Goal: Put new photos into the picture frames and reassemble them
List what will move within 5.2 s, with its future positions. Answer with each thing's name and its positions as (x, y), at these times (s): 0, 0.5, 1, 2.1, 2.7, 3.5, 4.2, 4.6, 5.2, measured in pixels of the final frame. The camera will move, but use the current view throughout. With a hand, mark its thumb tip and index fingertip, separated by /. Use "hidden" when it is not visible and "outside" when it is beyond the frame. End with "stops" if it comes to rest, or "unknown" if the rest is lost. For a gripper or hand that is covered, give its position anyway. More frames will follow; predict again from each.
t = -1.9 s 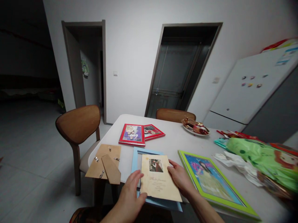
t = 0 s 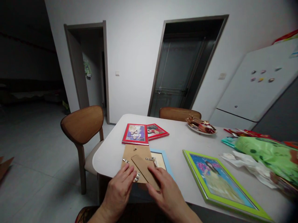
light blue picture frame: (155, 171) (155, 171) (153, 171) (151, 172) (150, 170) (151, 172) (148, 173) stops
brown backing board of the blue frame: (138, 165) (152, 170) (151, 170) (152, 171) (149, 170) stops
left hand: (132, 181)/(138, 171) (148, 188)/(153, 185) (146, 203)/(148, 189) (145, 200)/(146, 191) (144, 202)/(146, 189) (144, 203)/(147, 187) (143, 203)/(146, 181) (143, 204)/(145, 183) (144, 203)/(146, 185)
right hand: (149, 183)/(147, 168) (165, 190)/(161, 177) (161, 186)/(159, 175) (165, 169)/(161, 169) (146, 152)/(146, 154) (146, 151)/(147, 152) (145, 150)/(147, 151) (146, 152)/(146, 153) (145, 149)/(146, 151)

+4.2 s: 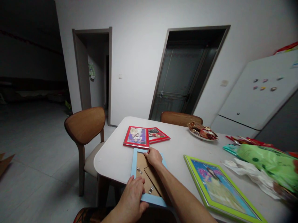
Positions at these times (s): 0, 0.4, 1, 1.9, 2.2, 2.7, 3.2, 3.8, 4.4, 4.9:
light blue picture frame: (150, 175) (150, 174) (150, 175) (150, 176) (149, 175) (148, 173) (149, 173) (150, 183) (153, 183) (191, 169)
brown backing board of the blue frame: (149, 174) (149, 174) (149, 174) (150, 174) (149, 174) (148, 172) (149, 172) (150, 182) (153, 182) (189, 166)
left hand: (143, 206)/(147, 184) (143, 207)/(146, 185) (144, 207)/(146, 188) (144, 206)/(147, 192) (144, 206)/(147, 194) (142, 201)/(145, 193) (141, 203)/(145, 193) (151, 222)/(152, 209) (145, 220)/(147, 205) (186, 191)/(172, 170)
right hand: (146, 153)/(148, 154) (147, 155)/(147, 156) (146, 152)/(147, 154) (139, 172)/(137, 173) (142, 171)/(138, 169) (154, 205)/(146, 193) (158, 182)/(153, 173) (147, 159)/(147, 161) (157, 152)/(156, 154) unknown

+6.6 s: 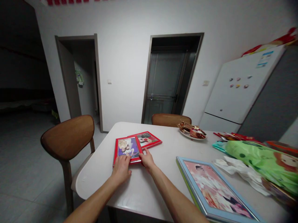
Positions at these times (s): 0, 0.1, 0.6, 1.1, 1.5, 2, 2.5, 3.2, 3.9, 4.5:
red picture frame: (128, 149) (128, 152) (133, 167) (143, 189) (142, 190) stops
brown backing board of the red frame: hidden hidden (130, 173) (140, 190) (138, 190) stops
left hand: (128, 170)/(131, 157) (124, 169)/(129, 158) (122, 148)/(126, 144) (125, 187)/(126, 170) (124, 186)/(125, 171) stops
right hand: (140, 153)/(141, 146) (140, 155)/(141, 148) (151, 156)/(146, 151) (153, 167)/(150, 166) (154, 179)/(151, 173) (153, 179)/(150, 176) (128, 174)/(127, 176) (142, 186)/(134, 177) (141, 213)/(135, 209) (142, 197)/(139, 181)

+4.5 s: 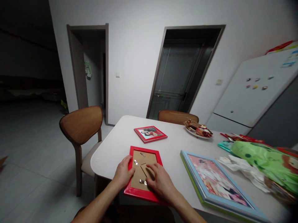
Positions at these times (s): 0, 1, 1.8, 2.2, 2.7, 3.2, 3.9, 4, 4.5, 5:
brown backing board of the red frame: (146, 171) (114, 161) stops
purple wedding photo with cream paper insert: hidden (148, 172) (143, 154) (129, 163) (131, 164) (131, 164) (131, 149) (134, 150) (157, 171) (153, 167)
left hand: (132, 168)/(132, 156) (106, 155)/(105, 156) (141, 171)/(146, 157) (119, 172)/(119, 162) (124, 179)/(124, 166) (127, 184)/(135, 172) (128, 154)/(130, 148) (130, 154)/(131, 149) (140, 179)/(141, 165) (142, 185)/(145, 174)
right hand: (148, 177)/(146, 165) (163, 172)/(163, 161) (161, 163)/(166, 155) (166, 167)/(167, 160) (166, 168)/(166, 163) (152, 170)/(149, 164) (147, 162)/(144, 159) (148, 162)/(145, 159) (166, 167)/(160, 160) (163, 164)/(157, 161)

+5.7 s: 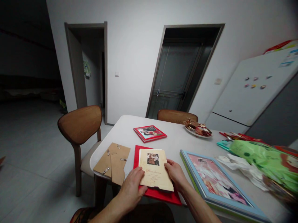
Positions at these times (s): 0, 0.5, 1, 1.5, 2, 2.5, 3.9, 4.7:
brown backing board of the red frame: (113, 161) (113, 161) (113, 161) (113, 161) (113, 160) (115, 160) (153, 166) (151, 167)
purple wedding photo with cream paper insert: (155, 168) (154, 169) (152, 168) (149, 169) (148, 168) (152, 169) hidden hidden
left hand: (143, 187)/(145, 172) (144, 188)/(145, 173) (145, 188)/(147, 178) (147, 191)/(149, 182) (120, 187)/(125, 168) (102, 173)/(105, 165) (147, 196)/(144, 183) (145, 198)/(144, 175)
right hand: (163, 165)/(159, 158) (163, 166)/(160, 159) (161, 164)/(161, 164) (157, 167)/(161, 159) (151, 168)/(150, 160) (117, 173)/(116, 164) (161, 180)/(157, 175) (160, 167)/(157, 168)

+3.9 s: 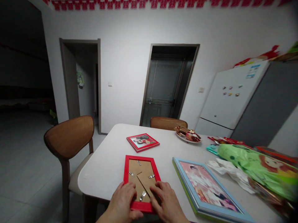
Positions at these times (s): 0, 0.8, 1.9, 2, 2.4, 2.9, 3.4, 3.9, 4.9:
red picture frame: (142, 180) (142, 182) (142, 183) (142, 184) (142, 182) (142, 183) (142, 183) (176, 179) (215, 179)
brown backing board of the red frame: (142, 179) (142, 181) (142, 183) (142, 184) (143, 182) (142, 182) (142, 182) (174, 173) hidden
left hand: (139, 214)/(137, 198) (138, 217)/(137, 189) (138, 219)/(138, 191) (137, 220)/(137, 192) (136, 217)/(137, 193) (137, 218)/(137, 201) (135, 216)/(137, 202) (174, 202)/(169, 195) (156, 160)/(154, 151)
right hand: (154, 194)/(149, 188) (153, 178)/(150, 180) (140, 158)/(142, 161) (141, 159)/(141, 163) (133, 176)/(130, 175) (142, 191)/(136, 190) (153, 194)/(147, 186) (165, 184)/(158, 186) (194, 181)/(187, 172)

